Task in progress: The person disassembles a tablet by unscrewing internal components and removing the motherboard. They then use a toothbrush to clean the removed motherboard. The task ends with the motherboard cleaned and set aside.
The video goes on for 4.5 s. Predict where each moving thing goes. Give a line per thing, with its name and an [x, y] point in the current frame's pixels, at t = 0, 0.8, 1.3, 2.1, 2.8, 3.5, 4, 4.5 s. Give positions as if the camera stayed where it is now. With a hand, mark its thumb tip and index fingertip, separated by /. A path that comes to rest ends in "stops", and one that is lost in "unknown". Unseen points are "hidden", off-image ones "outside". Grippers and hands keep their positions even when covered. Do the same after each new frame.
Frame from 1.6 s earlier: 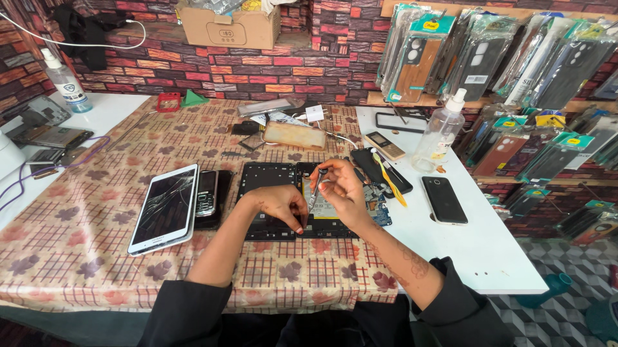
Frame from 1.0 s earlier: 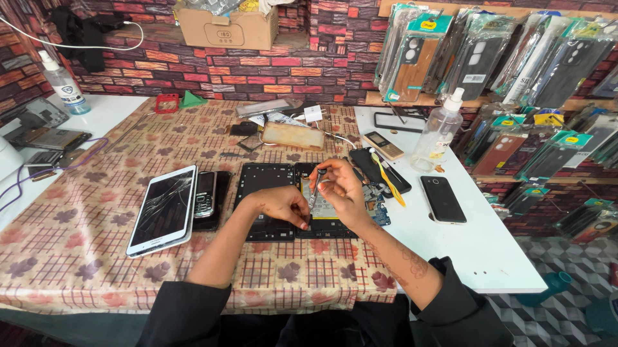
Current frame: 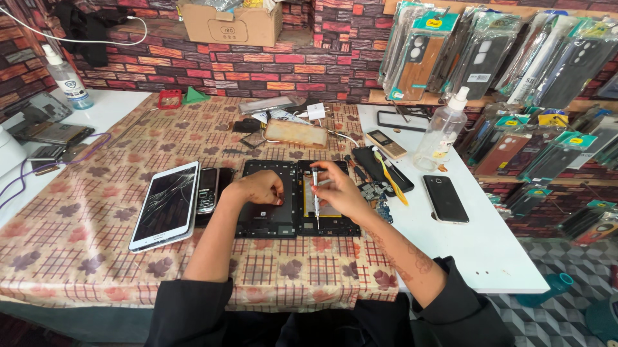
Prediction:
silver precision screwdriver: [316, 196] [318, 198] [321, 193] [315, 205] [307, 200] [331, 184] [389, 180] [390, 178]
black plastic cover strip: [328, 227] [328, 227] [328, 227] [328, 227] [326, 245] [365, 215] [408, 209] [408, 213]
left hand: [279, 205]/[279, 199] [275, 193]/[269, 186] [279, 194]/[274, 187] [278, 198]/[275, 189] [286, 196]/[278, 188] [281, 193]/[274, 187] [279, 190]/[273, 186] [279, 187]/[274, 183]
right hand: [312, 190]/[311, 169] [314, 194]/[313, 172] [320, 187]/[316, 165] [306, 198]/[313, 179] [313, 208]/[308, 196] [324, 194]/[321, 189] [379, 193]/[384, 192] [385, 187]/[391, 189]

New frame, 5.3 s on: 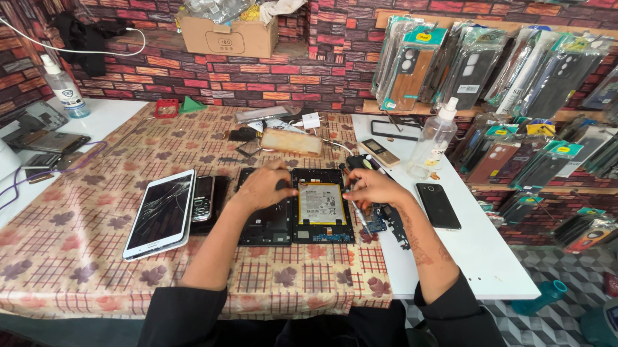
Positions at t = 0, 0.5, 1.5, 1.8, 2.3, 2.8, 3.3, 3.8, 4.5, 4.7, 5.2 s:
silver precision screwdriver: [358, 212] [342, 205] [321, 203] [310, 200] [311, 202] [315, 205] [313, 206] [309, 207] [312, 198] [312, 200] [314, 204]
left hand: [295, 195]/[287, 187] [315, 245]/[315, 219] [304, 244]/[300, 221] [302, 243]/[289, 226] [303, 243]/[283, 227] [303, 243]/[285, 227] [304, 243]/[285, 227] [303, 244]/[287, 228] [303, 244]/[288, 228] [303, 244]/[288, 229] [292, 237]/[281, 220]
right hand: [345, 197]/[347, 189] [340, 186]/[347, 176] [319, 187]/[329, 175] [307, 199]/[312, 174] [308, 196]/[315, 176] [314, 199]/[319, 179] [312, 198]/[315, 183] [307, 204]/[309, 184] [310, 194]/[315, 170] [309, 197]/[315, 173] [309, 198]/[316, 178]

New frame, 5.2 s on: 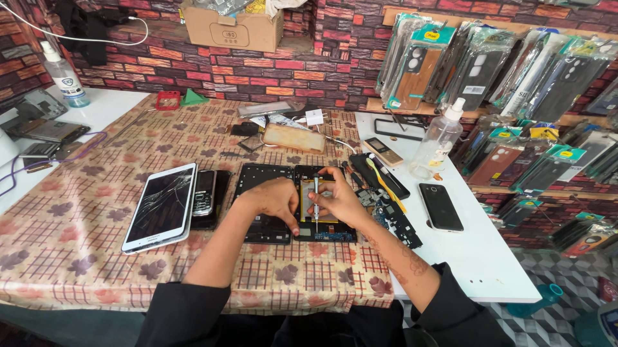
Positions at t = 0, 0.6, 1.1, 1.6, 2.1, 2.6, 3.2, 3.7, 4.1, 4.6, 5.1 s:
silver precision screwdriver: [316, 201] [317, 202] [314, 200] [302, 201] [307, 203] [308, 200] [306, 201] [306, 200] [303, 201] [317, 184] [338, 169]
left hand: [293, 234]/[283, 216] [282, 222]/[279, 204] [293, 218]/[288, 204] [294, 222]/[285, 206] [294, 222]/[284, 206] [301, 225]/[280, 210] [303, 225]/[287, 209] [301, 225]/[286, 208] [301, 225]/[287, 209] [302, 222]/[294, 207] [313, 243]/[312, 230]
right hand: [311, 195]/[318, 175] [314, 195]/[321, 178] [310, 194]/[318, 174] [300, 214]/[295, 175] [309, 213]/[302, 180] [310, 212]/[306, 171] [306, 213]/[301, 172] [306, 212]/[303, 172] [303, 212]/[298, 173] [314, 199]/[323, 153] [330, 181]/[340, 144]

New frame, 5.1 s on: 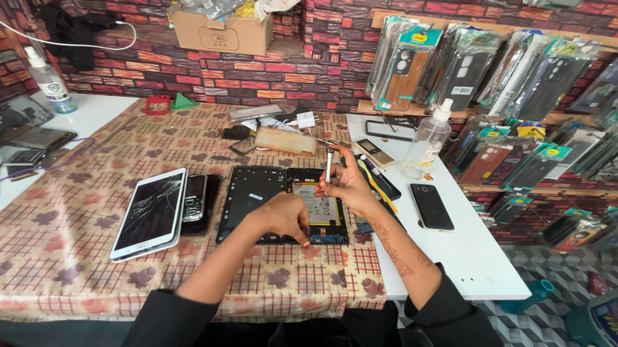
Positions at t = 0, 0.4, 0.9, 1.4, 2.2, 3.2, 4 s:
left hand: [304, 246]/[303, 233] [304, 255]/[305, 234] [301, 245]/[305, 232] [301, 245]/[296, 226] [322, 240]/[317, 231] [294, 236]/[298, 227] [269, 203]/[274, 198]

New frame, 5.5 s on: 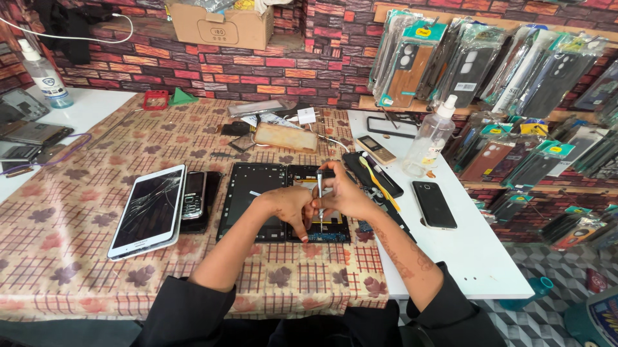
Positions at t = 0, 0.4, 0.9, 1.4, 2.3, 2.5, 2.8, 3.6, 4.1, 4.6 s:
silver precision screwdriver: [320, 198] [345, 169] [344, 169] [342, 171] [342, 171] [342, 172] [340, 177] [346, 175] stops
left hand: [301, 242]/[304, 229] [309, 245]/[310, 228] [308, 245]/[297, 225] [310, 245]/[315, 225] [315, 247]/[316, 230] [314, 243]/[313, 228] [319, 242]/[323, 238] [335, 242]/[339, 229] stops
right hand: [315, 202]/[320, 169] [339, 166]/[355, 143] [337, 169]/[352, 145] [336, 171]/[348, 148] [335, 172]/[346, 149] [335, 172]/[346, 149] [341, 175]/[347, 153] [345, 175]/[354, 156] [347, 172]/[355, 154] [347, 169]/[355, 154]

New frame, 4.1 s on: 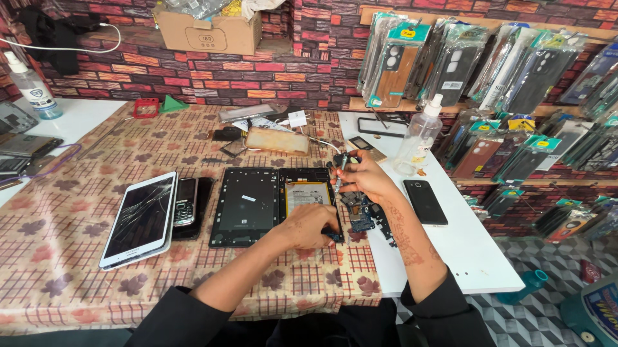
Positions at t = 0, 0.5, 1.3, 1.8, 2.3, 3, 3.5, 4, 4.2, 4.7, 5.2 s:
silver precision screwdriver: [340, 174] [341, 175] [343, 172] [344, 171] [373, 161] hidden hidden hidden hidden hidden hidden
narrow blue circuit board: [332, 234] [332, 234] [334, 234] [335, 222] [365, 256] stops
yellow toothbrush: hidden hidden hidden hidden [374, 185] [369, 179] [367, 153] [353, 179] [360, 168] [371, 144] [346, 155]
blue tablet motherboard: [358, 211] [358, 211] [358, 211] [358, 211] [358, 211] [358, 211] [358, 211] [358, 212] [362, 203] [369, 176] [337, 185]
opened tablet body with battery: [309, 204] [309, 204] [309, 204] [309, 204] [309, 204] [309, 204] [309, 204] [310, 205] [310, 205] [309, 200] [305, 185]
left hand: [329, 246]/[335, 234] [328, 243]/[335, 233] [334, 248]/[342, 230] [343, 236]/[346, 218] [350, 251]/[378, 239] [337, 232]/[333, 215] [338, 234]/[332, 204] [340, 244]/[343, 210] [337, 248]/[342, 205] [328, 240]/[335, 205] [330, 190]/[327, 175]
right hand: [340, 173]/[348, 155] [340, 170]/[347, 155] [342, 168]/[349, 154] [344, 165]/[350, 153] [364, 172]/[373, 149] [366, 188]/[379, 177] [377, 169]/[381, 158] [364, 210]/[369, 191] [370, 202]/[372, 185] [374, 166]/[374, 152] [342, 182]/[343, 170]

